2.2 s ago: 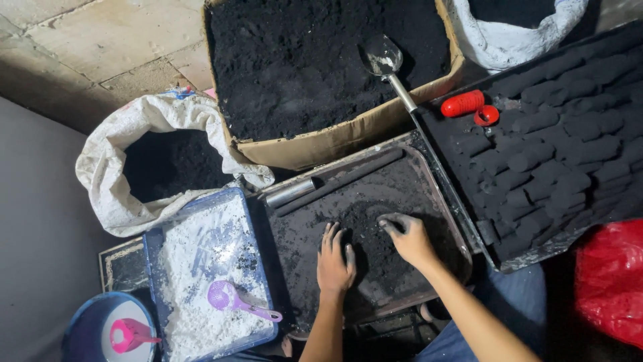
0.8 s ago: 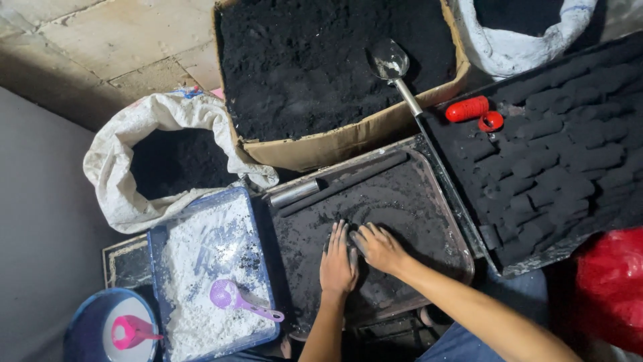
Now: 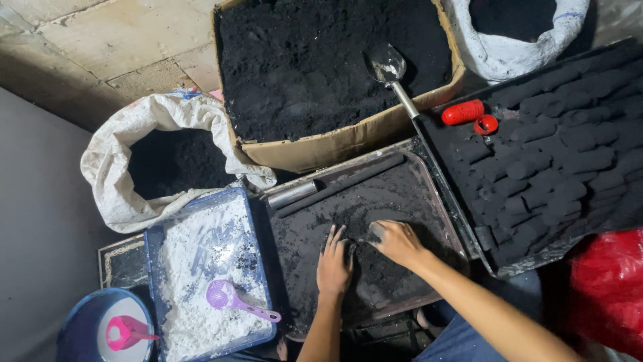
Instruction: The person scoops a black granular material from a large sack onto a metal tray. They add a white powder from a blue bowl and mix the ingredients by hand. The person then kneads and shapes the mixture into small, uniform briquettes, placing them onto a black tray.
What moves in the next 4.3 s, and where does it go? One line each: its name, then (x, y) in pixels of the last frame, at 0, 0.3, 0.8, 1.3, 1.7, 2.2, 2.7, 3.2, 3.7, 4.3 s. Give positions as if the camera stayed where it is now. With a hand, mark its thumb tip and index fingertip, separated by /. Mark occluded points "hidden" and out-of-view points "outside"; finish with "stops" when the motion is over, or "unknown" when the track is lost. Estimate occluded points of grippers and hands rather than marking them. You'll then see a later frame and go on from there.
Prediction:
left hand: (353, 251)/(348, 244) (350, 246)/(347, 234) (369, 259)/(359, 232) (358, 256)/(355, 245) (359, 255)/(355, 243) (355, 251)/(354, 244) (354, 252)/(352, 242) (354, 253)/(352, 243) (348, 247)/(340, 229) (350, 250)/(348, 230)
right hand: (373, 243)/(370, 228) (388, 244)/(375, 221) (381, 278)/(374, 245) (384, 255)/(378, 242) (385, 268)/(376, 254) (378, 243)/(369, 234) (375, 234)/(378, 228) (382, 240)/(392, 239) (360, 289)/(358, 224) (361, 242)/(359, 235)

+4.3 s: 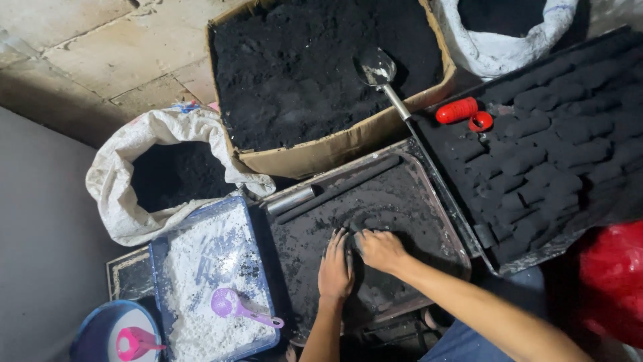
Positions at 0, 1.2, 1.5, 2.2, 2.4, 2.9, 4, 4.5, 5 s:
left hand: (350, 252)/(347, 233) (351, 251)/(348, 232) (350, 252)/(347, 233) (340, 248)/(331, 231) (353, 252)/(348, 231) (346, 255)/(346, 235) stops
right hand: (362, 244)/(359, 237) (364, 231)/(376, 198) (356, 252)/(355, 218) (360, 297)/(344, 245) (366, 271)/(360, 258) (351, 243)/(365, 238) (372, 223)/(374, 231) (379, 234)/(376, 238) (380, 234)/(369, 231)

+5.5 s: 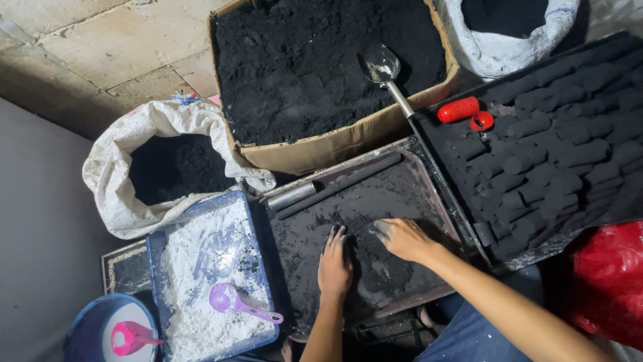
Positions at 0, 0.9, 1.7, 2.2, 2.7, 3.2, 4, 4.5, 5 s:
black charcoal mixture pile: (371, 252) (371, 253) (367, 251) (365, 252) (369, 255) (362, 249) stops
right hand: (376, 234)/(373, 225) (373, 240)/(369, 231) (362, 245)/(363, 230) (362, 243)/(364, 231) (389, 307)/(375, 242) (363, 258)/(354, 212) (356, 254)/(346, 232) (356, 250)/(358, 236) (367, 243)/(364, 225)

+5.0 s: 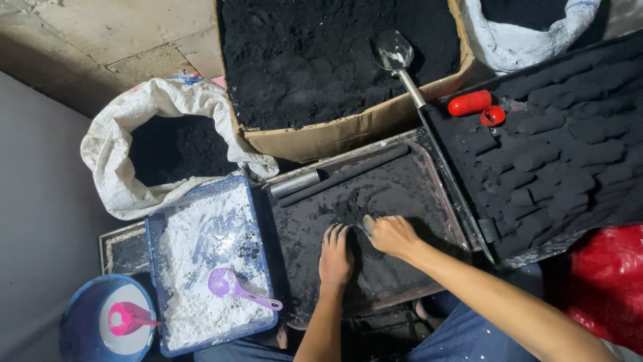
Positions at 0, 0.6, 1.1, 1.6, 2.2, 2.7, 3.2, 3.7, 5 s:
left hand: (347, 247)/(348, 226) (347, 248)/(346, 226) (349, 244)/(352, 231) (345, 243)/(345, 236) (344, 242)/(342, 234) (329, 222)/(313, 205) (325, 235)/(305, 214) (351, 231)/(339, 208) (386, 250)/(353, 212)
right hand: (370, 234)/(367, 216) (372, 235)/(377, 225) (387, 234)/(379, 222) (365, 216)/(363, 199) (356, 203)/(363, 198) (386, 204)/(396, 204) (354, 238)/(347, 219) (363, 246)/(353, 230) (374, 272)/(370, 212)

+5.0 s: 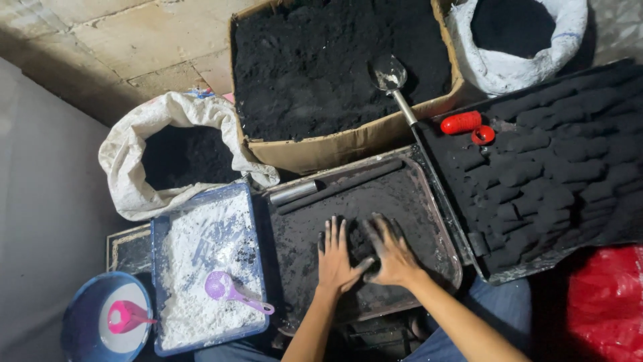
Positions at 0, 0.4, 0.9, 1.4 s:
left hand: (375, 258)/(345, 221) (362, 246)/(360, 221) (347, 232)/(345, 215) (345, 248)/(343, 220)

